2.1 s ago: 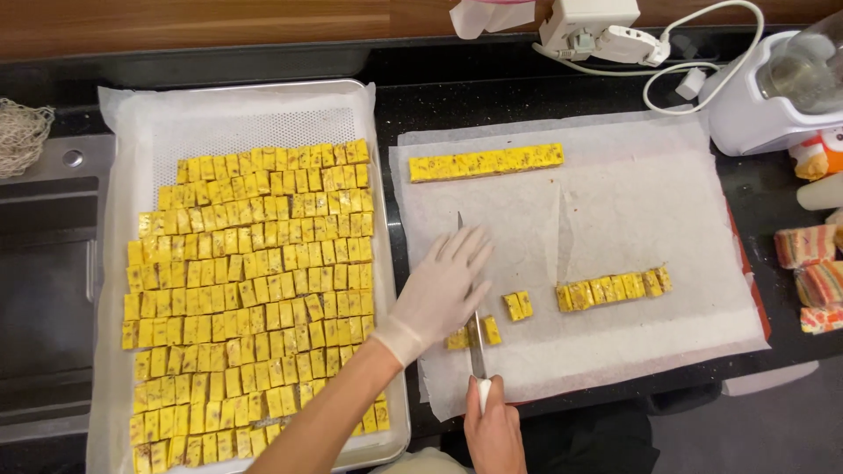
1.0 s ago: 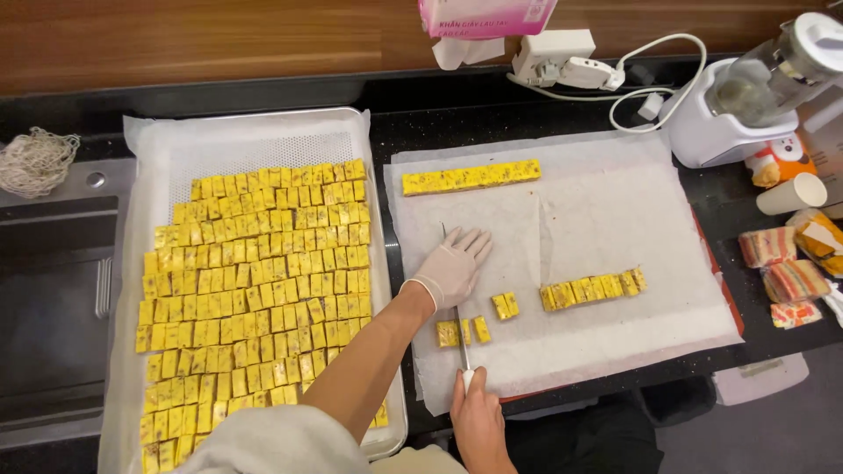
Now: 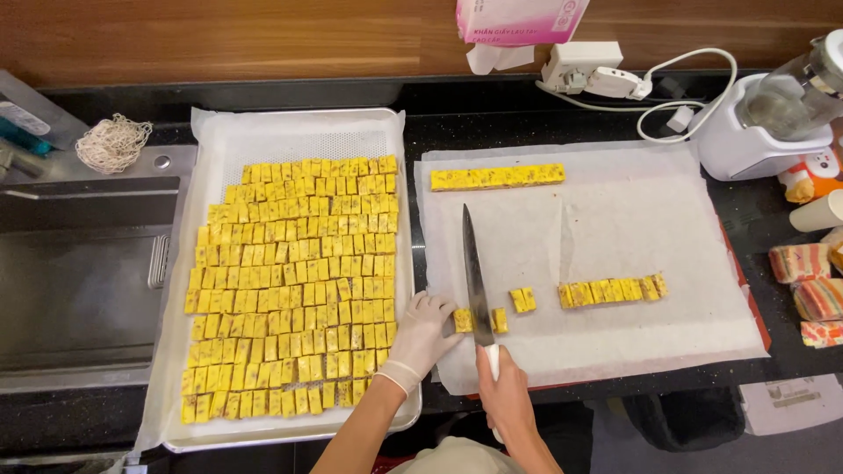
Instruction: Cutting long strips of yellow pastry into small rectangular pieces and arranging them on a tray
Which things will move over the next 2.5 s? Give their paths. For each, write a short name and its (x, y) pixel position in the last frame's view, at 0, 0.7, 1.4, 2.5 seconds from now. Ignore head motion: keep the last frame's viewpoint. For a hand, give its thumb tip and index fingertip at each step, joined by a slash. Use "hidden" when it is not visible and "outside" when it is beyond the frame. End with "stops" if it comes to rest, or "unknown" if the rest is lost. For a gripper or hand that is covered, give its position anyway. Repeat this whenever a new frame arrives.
large knife with white handle: (478, 296) (471, 295) (468, 293) (459, 309)
left hand: (463, 334)/(455, 310) (464, 331)/(456, 309) (465, 332)/(457, 306) (469, 277)/(451, 264)
right hand: (480, 351)/(487, 379) (475, 347)/(483, 374) (472, 351)/(479, 370) (454, 355)/(469, 363)

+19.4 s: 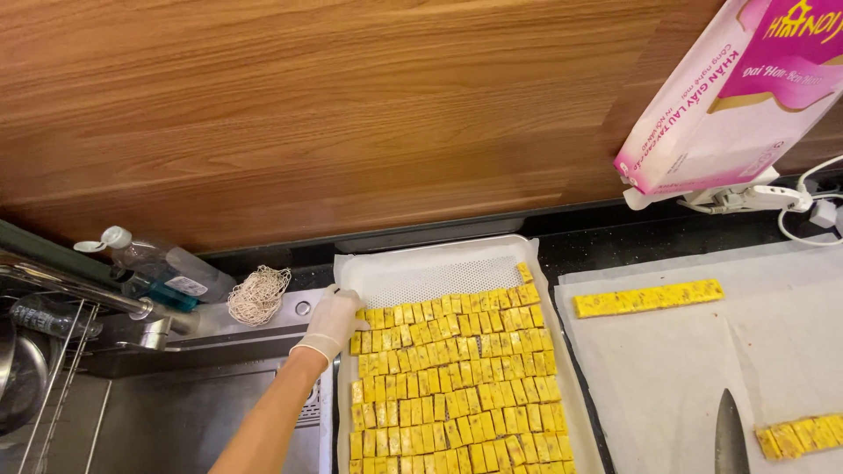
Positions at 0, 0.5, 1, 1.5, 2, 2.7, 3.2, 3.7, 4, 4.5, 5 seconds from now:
large knife with white handle: hidden hidden outside outside outside (841, 456) outside outside outside outside outside
small yellow pastry piece: (767, 444) (767, 444) (767, 444) (792, 441) (784, 456) (814, 472) outside outside outside stops
pair of yellow pastry pieces: (786, 440) (786, 440) (786, 440) (811, 438) (794, 447) (822, 467) outside outside (824, 460) outside (836, 470)
left hand: (370, 328)/(364, 309) (423, 302)/(416, 291) (786, 468)/(763, 387) (817, 454)/(802, 431) (811, 465)/(766, 421) outside/(786, 441) outside outside/(765, 447) outside/(775, 427) (841, 466)/(811, 435) outside/(770, 434)

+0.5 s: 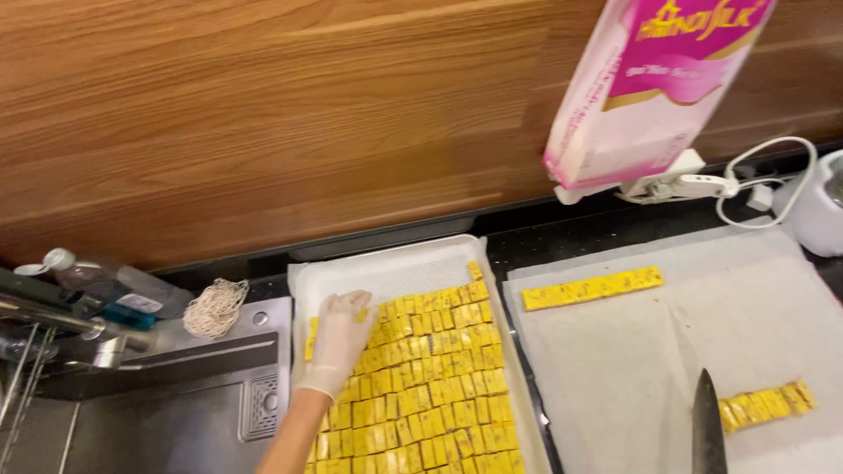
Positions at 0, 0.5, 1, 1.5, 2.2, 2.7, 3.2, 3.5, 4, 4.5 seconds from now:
large knife with white handle: hidden (838, 429) outside (835, 419) (772, 434) (788, 437) (817, 413) outside outside outside
small yellow pastry piece: (727, 415) (727, 415) (732, 422) (725, 437) (750, 450) (788, 462) (738, 460) (807, 466) stops
pair of yellow pastry pieces: (742, 411) (742, 411) (743, 418) (731, 427) (756, 445) (776, 445) (776, 445) (757, 438) (789, 438) (764, 447)
left hand: (378, 309)/(372, 298) (725, 448)/(702, 372) (749, 433)/(738, 412) (746, 444)/(708, 405) (759, 463)/(724, 422) (780, 455)/(754, 452) (733, 470)/(706, 429) (748, 458)/(716, 410) (770, 443)/(745, 416) (747, 463)/(710, 417)

